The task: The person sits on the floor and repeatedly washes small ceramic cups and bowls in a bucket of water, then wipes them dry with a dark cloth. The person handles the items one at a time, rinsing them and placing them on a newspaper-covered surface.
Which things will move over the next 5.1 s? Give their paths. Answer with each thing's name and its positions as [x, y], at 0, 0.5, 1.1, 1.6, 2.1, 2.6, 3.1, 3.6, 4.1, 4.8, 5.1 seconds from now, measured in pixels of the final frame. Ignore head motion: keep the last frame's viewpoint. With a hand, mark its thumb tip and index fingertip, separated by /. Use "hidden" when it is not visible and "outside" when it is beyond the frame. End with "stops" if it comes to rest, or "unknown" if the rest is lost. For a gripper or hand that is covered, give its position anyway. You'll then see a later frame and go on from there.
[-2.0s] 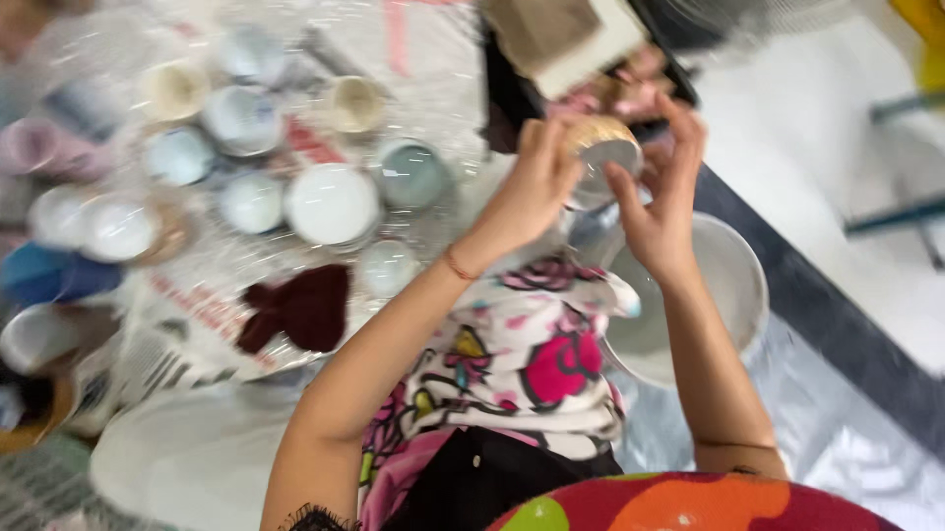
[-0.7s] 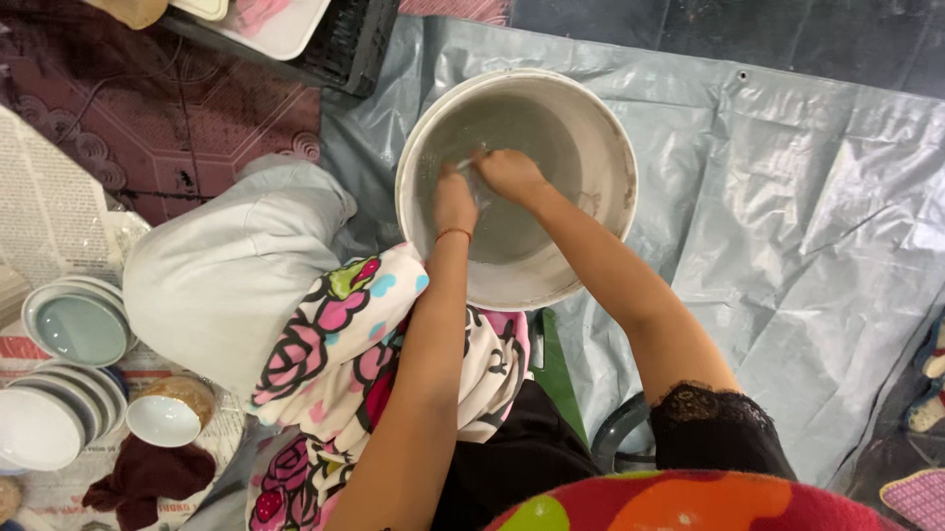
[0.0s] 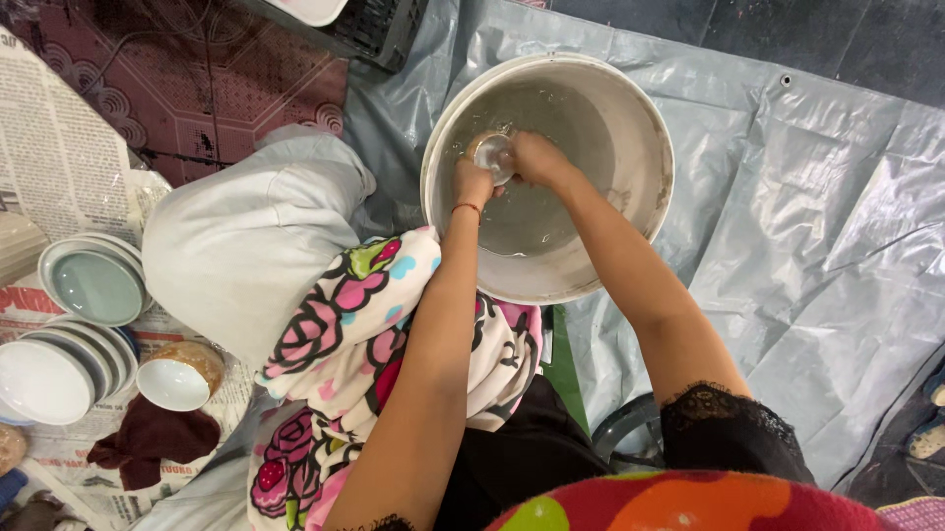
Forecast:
tan speckled ceramic cup with white interior: [493, 156] [492, 151] [498, 155] [498, 146] [495, 135] [503, 139] [504, 116] [593, 120] [668, 169] [271, 391] [193, 431]
dark maroon cloth: [156, 438] [156, 438] [156, 438] [156, 438] [156, 438] [156, 438] [156, 438] [156, 438] [156, 438] [156, 438] [198, 430]
left hand: [492, 168]/[494, 148] [485, 165]/[482, 142] [479, 166]/[484, 168] [491, 164]/[496, 159] [495, 155]/[497, 131] [508, 148]/[511, 141] [505, 131]/[483, 122] [552, 130]/[557, 103] [654, 177]/[655, 139] [104, 506]/[86, 485] [162, 425]/[140, 425]
right hand: [507, 168]/[510, 162] [493, 151]/[493, 133] [507, 163]/[507, 163] [509, 157]/[497, 143] [505, 138]/[513, 145] [521, 147]/[513, 148] [519, 110]/[514, 84] [582, 146]/[609, 105] [670, 165]/[687, 150] [255, 409]/[259, 331] [146, 444]/[180, 387]

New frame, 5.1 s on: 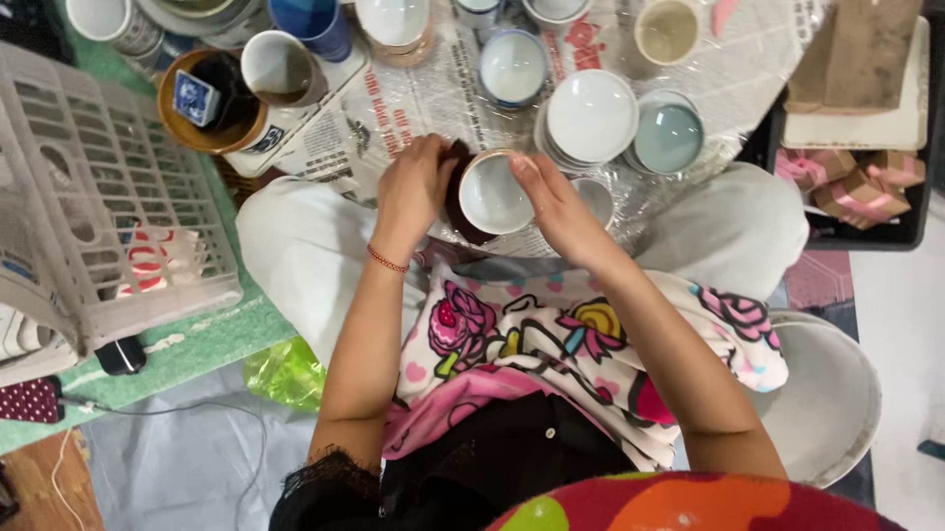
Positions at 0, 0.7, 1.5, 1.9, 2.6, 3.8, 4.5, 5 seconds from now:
tan speckled ceramic cup with white interior: [498, 192] [467, 215] [480, 206] [448, 231] [493, 205] [511, 179] [531, 184] [472, 191]
dark maroon cloth: [459, 192] [433, 174] [451, 185] [460, 154] [452, 253] [456, 226] [450, 220] [440, 216]
left hand: [455, 161]/[444, 142] [447, 155]/[449, 133] [441, 159]/[442, 161] [489, 177]/[465, 143] [487, 220]/[498, 186] [525, 217]/[518, 164] [510, 227]/[506, 161] [495, 192]/[487, 136]
right hand: [524, 165]/[517, 165] [484, 188]/[476, 181] [510, 166]/[489, 175] [482, 177]/[452, 186] [519, 164]/[501, 169] [478, 228]/[515, 128] [485, 231]/[540, 136] [470, 266]/[543, 183]

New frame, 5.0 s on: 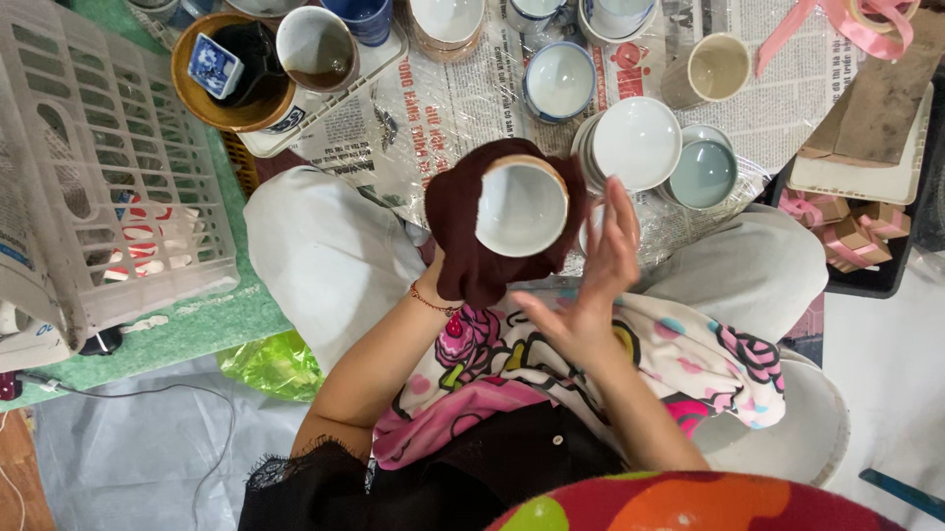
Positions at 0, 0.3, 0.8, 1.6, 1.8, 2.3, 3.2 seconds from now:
tan speckled ceramic cup with white interior: [520, 205] [511, 190] [478, 172] [550, 209] [537, 214] [552, 226] [560, 249]
dark maroon cloth: [480, 224] [483, 230] [488, 217] [514, 209] [505, 241] [522, 213] [546, 229]
left hand: [544, 210]/[546, 152] [522, 209]/[532, 160] [484, 159]/[474, 101] [528, 232]/[529, 199] [551, 230]/[540, 181] [496, 194]/[545, 180] [511, 234]/[565, 210]
right hand: [515, 283]/[611, 213] [537, 281]/[546, 225] [533, 288]/[570, 241] [535, 248]/[531, 209] [571, 230]/[544, 210] [526, 262]/[555, 247] [536, 282]/[558, 283]

